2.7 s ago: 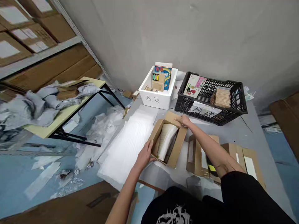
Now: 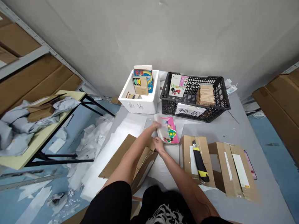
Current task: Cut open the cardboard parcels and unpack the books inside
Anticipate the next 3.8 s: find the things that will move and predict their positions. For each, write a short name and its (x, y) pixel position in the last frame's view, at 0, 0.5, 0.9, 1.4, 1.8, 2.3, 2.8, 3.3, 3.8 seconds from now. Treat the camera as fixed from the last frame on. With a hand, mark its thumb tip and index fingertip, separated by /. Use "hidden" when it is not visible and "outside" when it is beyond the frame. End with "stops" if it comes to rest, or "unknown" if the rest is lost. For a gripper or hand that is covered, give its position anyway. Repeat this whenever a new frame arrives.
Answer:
brown cardboard parcel with white labels: (135, 163) (130, 172) (135, 181) (138, 170) (157, 167) (162, 166) (159, 165) (155, 168) (158, 170)
black and yellow utility knife: (200, 163) (200, 163) (200, 163) (200, 163) (200, 163) (200, 163) (200, 163) (198, 162) (198, 155)
right hand: (153, 139)/(153, 142) (155, 140)/(155, 142) (154, 154)/(154, 156) (170, 190)/(161, 183) (171, 211)/(172, 177) (174, 192)/(177, 179) (176, 185)/(174, 174) (199, 177)/(200, 168) (198, 162)/(199, 153)

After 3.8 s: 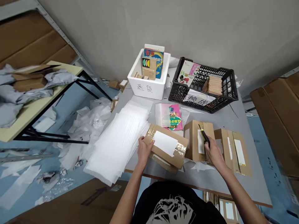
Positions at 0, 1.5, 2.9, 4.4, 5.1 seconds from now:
black and yellow utility knife: (205, 137) (161, 136) (160, 140) (161, 141) (175, 151)
left hand: (153, 140)/(145, 136) (151, 141)/(146, 139) (151, 141)/(147, 139) (152, 142)/(148, 139) (159, 145)/(154, 142)
right hand: (206, 142)/(206, 135) (164, 142)/(153, 135) (164, 146)/(155, 139) (167, 149)/(158, 141) (183, 159)/(171, 149)

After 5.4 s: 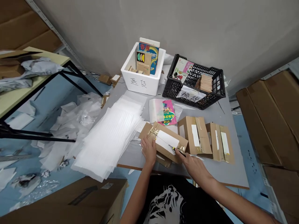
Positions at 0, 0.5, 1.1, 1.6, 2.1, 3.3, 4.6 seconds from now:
brown cardboard parcel with white labels: (164, 143) (164, 142) (164, 143) (164, 143) (165, 143) (154, 145) (153, 140)
black and yellow utility knife: (179, 151) (170, 141) (168, 143) (182, 151) (193, 158) (190, 149) (186, 133)
left hand: (153, 138)/(147, 135) (153, 138)/(147, 135) (153, 138)/(147, 135) (153, 138)/(147, 134) (154, 138)/(148, 134) (167, 136)/(161, 130) (160, 145)/(158, 126)
right hand: (190, 160)/(176, 149) (180, 150)/(168, 140) (175, 149)/(165, 140) (193, 159)/(179, 149) (208, 168)/(190, 155) (192, 154)/(188, 148) (189, 138)/(185, 128)

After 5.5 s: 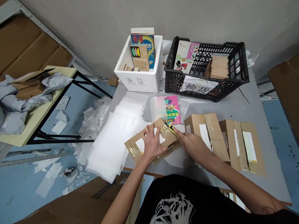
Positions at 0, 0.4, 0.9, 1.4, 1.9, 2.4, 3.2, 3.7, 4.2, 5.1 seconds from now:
brown cardboard parcel with white labels: (153, 142) (154, 141) (154, 142) (154, 143) (154, 143) (152, 144) (154, 157) (158, 163) (161, 162) (153, 145)
black and yellow utility knife: (174, 131) (177, 129) (181, 134) (184, 137) (187, 142) (190, 149) (162, 142) (160, 138) (190, 136) (175, 132)
left hand: (166, 146)/(160, 127) (170, 143)/(163, 125) (170, 144)/(164, 126) (170, 144)/(164, 126) (171, 144)/(165, 127) (172, 144)/(163, 125) (144, 162)/(140, 152) (157, 165)/(167, 155) (158, 185)/(175, 159) (162, 156)/(154, 135)
right hand: (183, 139)/(173, 128) (187, 139)/(176, 127) (192, 144)/(179, 131) (194, 147)/(181, 134) (198, 153)/(183, 139) (193, 159)/(192, 145) (161, 141)/(160, 135) (158, 136)/(155, 131) (192, 142)/(188, 140) (183, 139)/(175, 130)

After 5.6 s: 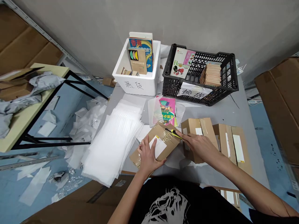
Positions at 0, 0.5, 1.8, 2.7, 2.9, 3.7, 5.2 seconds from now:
black and yellow utility knife: (175, 133) (177, 134) (190, 142) (210, 139) (208, 138) (210, 145) (210, 145)
left hand: (164, 158)/(156, 139) (164, 159)/(156, 139) (171, 156)/(163, 139) (170, 154)/(161, 138) (169, 153)/(161, 138) (157, 148)/(157, 137) (140, 141)/(141, 136)
right hand: (187, 140)/(176, 132) (192, 142)/(176, 133) (200, 150)/(186, 140) (218, 154)/(213, 138) (210, 147)/(209, 135) (165, 152)/(183, 144) unknown

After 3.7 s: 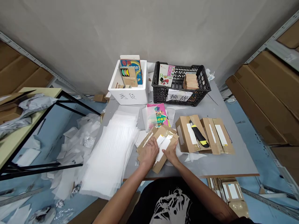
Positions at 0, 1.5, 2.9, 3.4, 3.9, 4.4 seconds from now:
brown cardboard parcel with white labels: (158, 147) (154, 147) (147, 150) (147, 148) stops
black and yellow utility knife: (199, 135) (199, 135) (194, 125) (185, 136) (184, 133) (168, 129)
left hand: (155, 146)/(154, 138) (140, 141)/(140, 137) (156, 143)/(153, 147) (159, 142)/(155, 145) stops

